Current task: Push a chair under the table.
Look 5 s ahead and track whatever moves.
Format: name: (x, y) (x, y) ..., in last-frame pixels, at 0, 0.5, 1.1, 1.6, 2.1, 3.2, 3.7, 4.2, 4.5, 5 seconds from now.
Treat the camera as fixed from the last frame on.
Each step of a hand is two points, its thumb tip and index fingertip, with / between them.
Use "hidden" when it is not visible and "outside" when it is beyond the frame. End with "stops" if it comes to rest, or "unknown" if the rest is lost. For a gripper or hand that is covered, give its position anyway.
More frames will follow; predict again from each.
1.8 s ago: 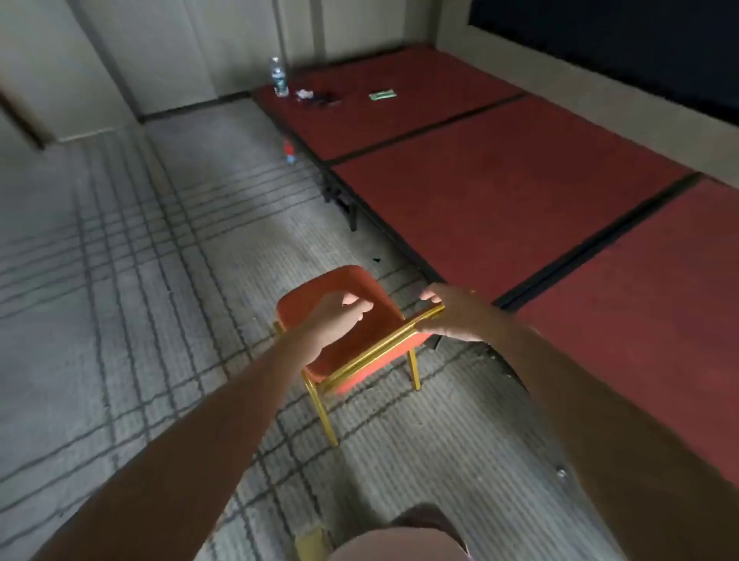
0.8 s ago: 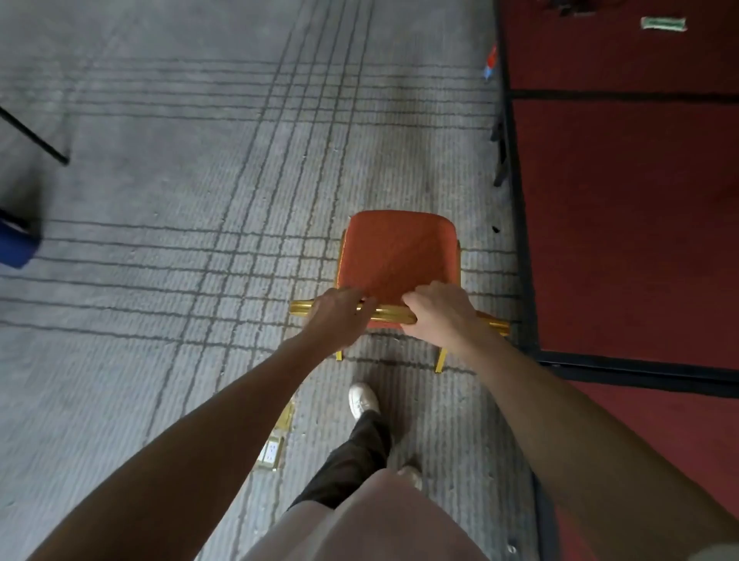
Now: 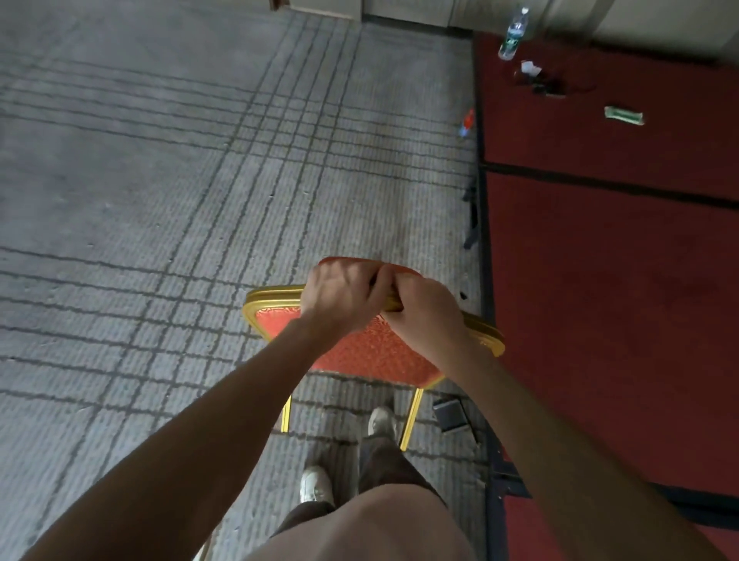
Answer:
orange banquet chair with gold frame: (367, 345) (398, 239) (408, 146) (357, 72) (298, 30) outside outside outside outside outside
left hand: (384, 264)/(366, 290) (403, 140)/(387, 169) (414, 50)/(399, 78) outside/(331, 12) outside/(273, 10) outside outside outside outside outside
right hand: (381, 300)/(389, 294) (396, 174)/(405, 178) (405, 82)/(417, 87) (334, 10)/(347, 15) (284, 10)/(290, 11) outside outside outside outside outside

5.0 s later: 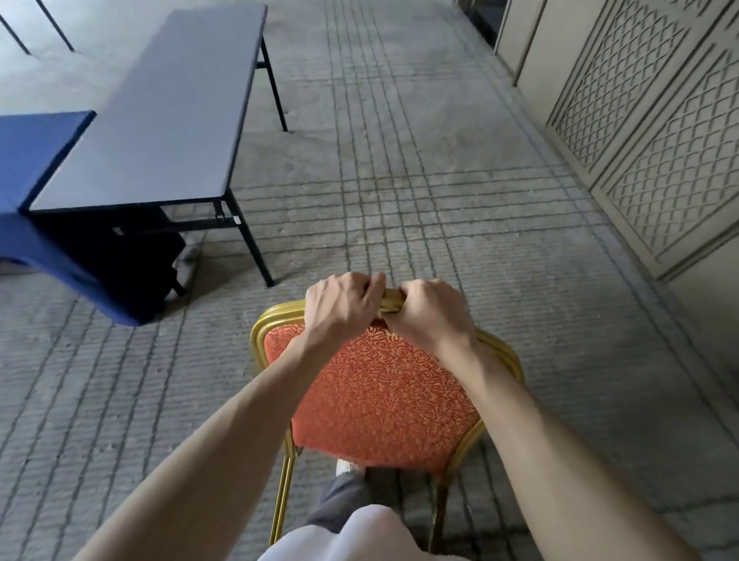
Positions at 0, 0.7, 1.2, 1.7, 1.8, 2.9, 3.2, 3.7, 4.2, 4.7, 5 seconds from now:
orange banquet chair with gold frame: (383, 393) (387, 211) (393, 152) (400, 104) (401, 97) (379, 40) (378, 17) (387, 12) outside outside outside
left hand: (379, 270)/(364, 297) (387, 132)/(377, 155) (394, 112)/(379, 130) (394, 61)/(382, 85) (395, 52)/(382, 76) (374, 2)/(364, 18) outside outside/(377, 5) outside outside outside
right hand: (378, 297)/(404, 312) (387, 160)/(404, 165) (400, 131)/(408, 138) (396, 81)/(403, 86) (396, 70)/(403, 75) (371, 20)/(380, 24) (375, 1)/(381, 1) (387, 6)/(392, 9) outside outside outside

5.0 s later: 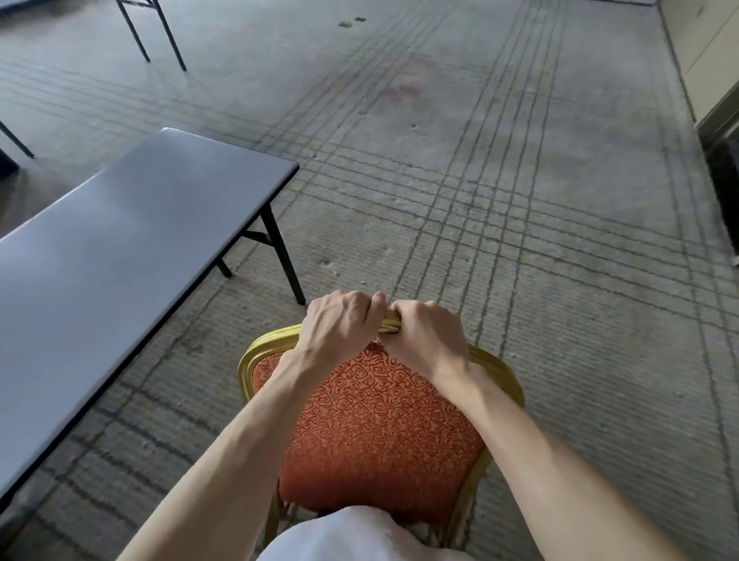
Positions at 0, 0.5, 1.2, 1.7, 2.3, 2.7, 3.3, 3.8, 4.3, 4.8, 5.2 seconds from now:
orange banquet chair with gold frame: (375, 428) (342, 374) (338, 341) (317, 329) (296, 316) (281, 312) (310, 285) (301, 286) (279, 296) (278, 286) (274, 281)
left hand: (380, 291)/(351, 324) (296, 229)/(277, 269) (318, 219)/(324, 252) (276, 198)/(292, 232) (240, 183)/(260, 209) (207, 171)/(227, 197) (233, 160)/(251, 191) (238, 165)/(253, 189) (218, 193)/(230, 211) (213, 186)/(226, 211) (232, 198)/(241, 218)
right hand: (382, 316)/(394, 327) (308, 252)/(323, 260) (332, 238)/(339, 236) (298, 219)/(301, 219) (265, 200)/(265, 202) (229, 187)/(240, 190) (252, 175)/(268, 166) (261, 184)/(265, 180) (242, 206)/(240, 207) (236, 200)/(243, 201) (254, 218)/(258, 216)

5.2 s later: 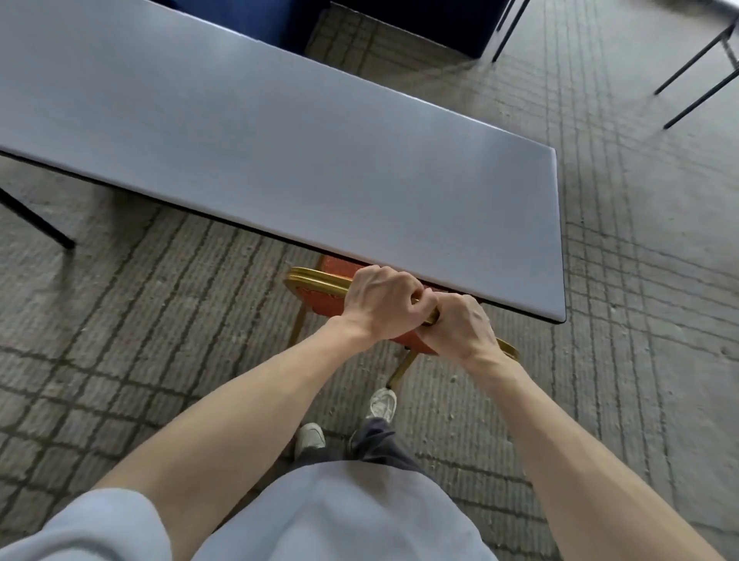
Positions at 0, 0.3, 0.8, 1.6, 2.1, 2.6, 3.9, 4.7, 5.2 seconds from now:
orange banquet chair with gold frame: (398, 326) (394, 310) (396, 298) (397, 294) (353, 290) (353, 290) hidden hidden hidden
left hand: (428, 285)/(402, 306) (418, 284)/(397, 300) (418, 251)/(398, 266) (400, 265)/(396, 256) (338, 250)/(327, 240) (53, 232)/(47, 241) unknown
right hand: (414, 319)/(420, 323) (409, 311)/(411, 313) (403, 281)/(410, 276) (430, 289)/(437, 270) (404, 240)/(402, 238) (117, 184)/(113, 183) unknown

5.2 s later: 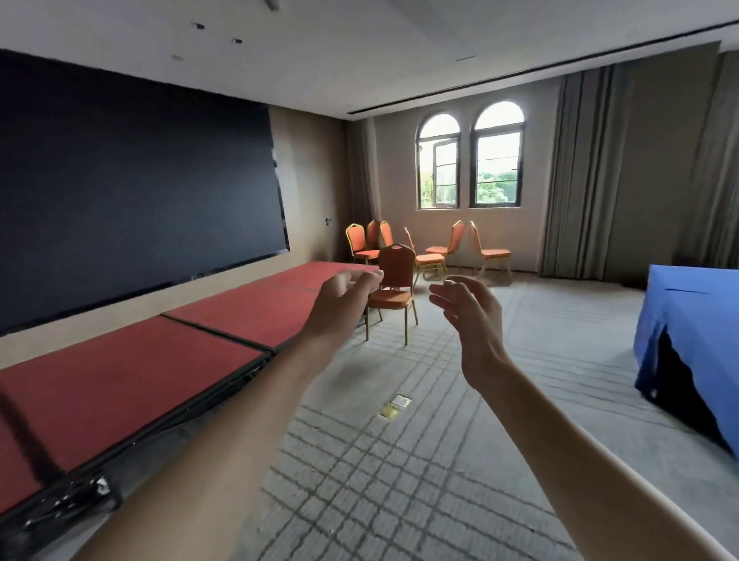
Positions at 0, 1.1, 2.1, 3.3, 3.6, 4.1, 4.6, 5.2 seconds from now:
left hand: (377, 270)/(381, 274) (392, 226)/(396, 231) (432, 221)/(433, 225) (437, 210)/(436, 212) (427, 211)/(425, 214) (403, 218)/(403, 220) (395, 232)/(394, 234) (396, 243)/(396, 245)
right hand: (441, 285)/(441, 280) (421, 227)/(424, 226) (445, 221)/(446, 221) (448, 210)/(449, 209) (435, 208)/(434, 207) (413, 214)/(410, 214) (399, 227)/(395, 227) (399, 240)/(395, 242)

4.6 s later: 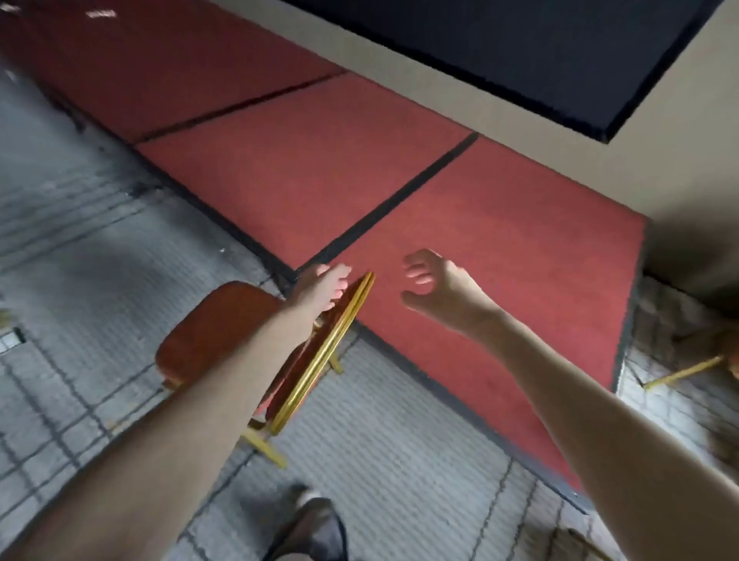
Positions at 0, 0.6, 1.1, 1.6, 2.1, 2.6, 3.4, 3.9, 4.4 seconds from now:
orange banquet chair with gold frame: (275, 359) (276, 346) (275, 354) (254, 332) (222, 291) (176, 278) (132, 238) (54, 208) (35, 193)
left hand: (349, 266)/(351, 273) (325, 305)/(332, 314) (335, 309)/(331, 324) (261, 250)/(268, 270) (125, 162)/(144, 186) (23, 101)/(45, 134) outside outside outside
right hand: (405, 297)/(404, 264) (356, 322)/(338, 302) (354, 323)/(350, 327) (291, 268)/(282, 257) (152, 181)/(176, 168) (55, 126)/(78, 124) outside outside outside

